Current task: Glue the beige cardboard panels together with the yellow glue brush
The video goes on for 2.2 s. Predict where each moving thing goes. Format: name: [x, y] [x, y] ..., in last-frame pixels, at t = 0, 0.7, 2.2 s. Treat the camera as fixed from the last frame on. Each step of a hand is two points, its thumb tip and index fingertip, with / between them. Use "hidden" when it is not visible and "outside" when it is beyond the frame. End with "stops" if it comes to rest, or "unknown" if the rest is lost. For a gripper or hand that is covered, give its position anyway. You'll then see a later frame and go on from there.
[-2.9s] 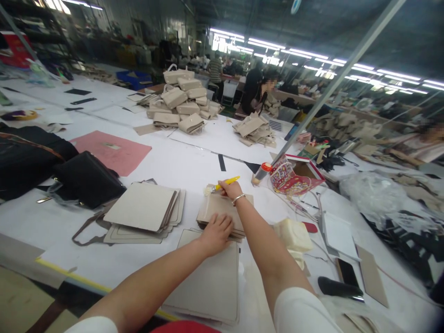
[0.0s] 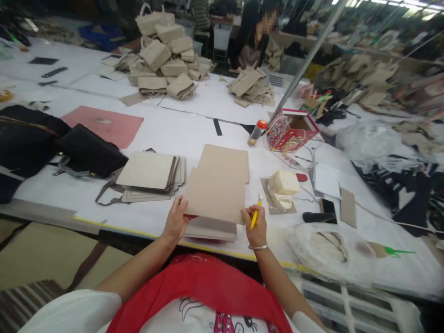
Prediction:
yellow glue brush: [256, 213] [240, 217] [236, 213]
beige cardboard panel: [216, 194] [204, 205] [204, 205]
left hand: [190, 202]/[193, 199] [182, 206]/[180, 213] [183, 206]/[179, 211]
right hand: [244, 211]/[250, 208] [231, 215]/[235, 214] [230, 214]/[233, 211]

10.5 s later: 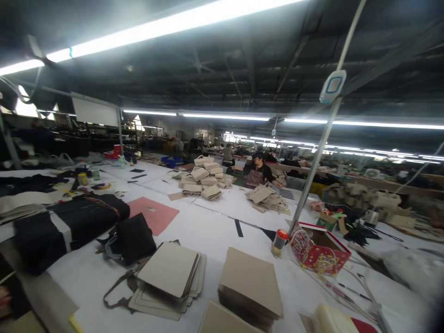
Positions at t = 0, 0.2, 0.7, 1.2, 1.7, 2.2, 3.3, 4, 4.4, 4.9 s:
yellow glue brush: hidden hidden outside outside outside [225, 302] [222, 304] outside outside outside

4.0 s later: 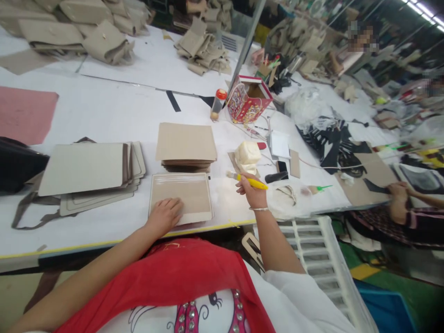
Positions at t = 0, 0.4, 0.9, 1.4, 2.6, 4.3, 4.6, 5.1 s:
yellow glue brush: [248, 180] [237, 194] [237, 189] [239, 186] [208, 174] [248, 178] [252, 186] [237, 152]
light gray-beige bag panel: [82, 167] [82, 167] [82, 167] [82, 167] [82, 167] hidden [168, 200] [183, 200]
narrow pale beige strip: hidden hidden hidden [229, 191] [179, 178] [179, 176] hidden hidden
left hand: [180, 214]/[184, 205] [181, 215]/[184, 205] [182, 215]/[185, 204] [191, 207]/[190, 194] [161, 178]/[156, 185] unknown
right hand: [242, 177]/[240, 176] [233, 199]/[233, 195] [235, 195]/[233, 191] [235, 186]/[233, 183] [200, 175]/[205, 171] [235, 178]/[241, 174] [239, 185]/[246, 180] [237, 145]/[227, 147]

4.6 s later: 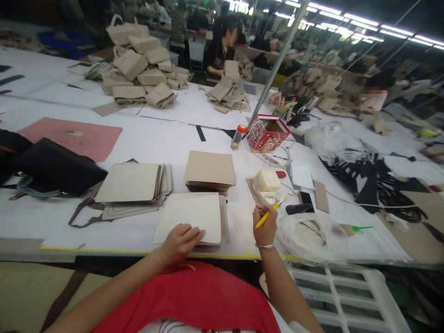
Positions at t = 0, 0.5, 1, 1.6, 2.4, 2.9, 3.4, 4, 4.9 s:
yellow glue brush: [268, 214] [254, 179] [202, 152] [236, 156] [269, 196] [241, 194] [232, 218] [232, 213] [233, 213]
beige cardboard panel: [210, 167] [210, 167] [210, 167] [210, 167] [212, 145] [199, 172] [198, 216] stops
light gray-beige bag panel: [189, 217] [200, 220] [200, 220] [200, 220] [200, 220] [200, 220] hidden hidden hidden
left hand: [195, 240]/[207, 233] [218, 222]/[222, 207] [218, 186]/[220, 178] [217, 182]/[218, 179] [207, 158]/[208, 158] [185, 184]/[182, 177] [170, 221]/[171, 227] [175, 214]/[172, 222] [178, 214]/[172, 222]
right hand: [256, 211]/[263, 207] [255, 174]/[246, 174] [196, 152]/[198, 155] [235, 156]/[234, 156] [262, 191]/[261, 189] [230, 192]/[236, 190] [224, 217]/[227, 216] [223, 214]/[227, 212] [225, 213]/[228, 212]

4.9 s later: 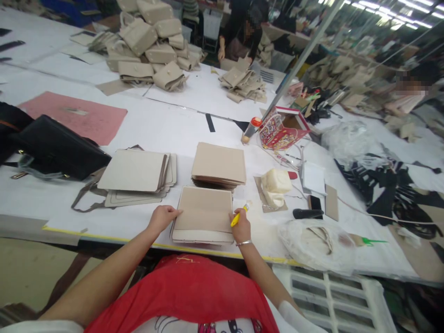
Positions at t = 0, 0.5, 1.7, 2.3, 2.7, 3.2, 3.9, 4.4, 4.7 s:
yellow glue brush: [240, 215] [238, 214] [242, 208] [216, 194] [240, 197] [258, 227] [262, 223] [254, 224] [239, 219]
narrow pale beige strip: hidden hidden hidden hidden hidden [244, 224] [244, 224] [230, 228] [209, 206]
left hand: [181, 210]/[175, 218] [181, 211]/[175, 217] [180, 210]/[174, 213] [212, 226]/[214, 214] [211, 226]/[215, 215] [212, 227]/[216, 216] [214, 227]/[217, 214] [228, 212]/[223, 209] [202, 202]/[198, 202]
right hand: [232, 214]/[234, 212] [230, 214]/[234, 212] [230, 212]/[238, 208] [212, 189]/[210, 191] [237, 194]/[236, 194] [251, 228]/[255, 224] [255, 223]/[258, 219] [241, 230]/[246, 222] [228, 223]/[233, 218]

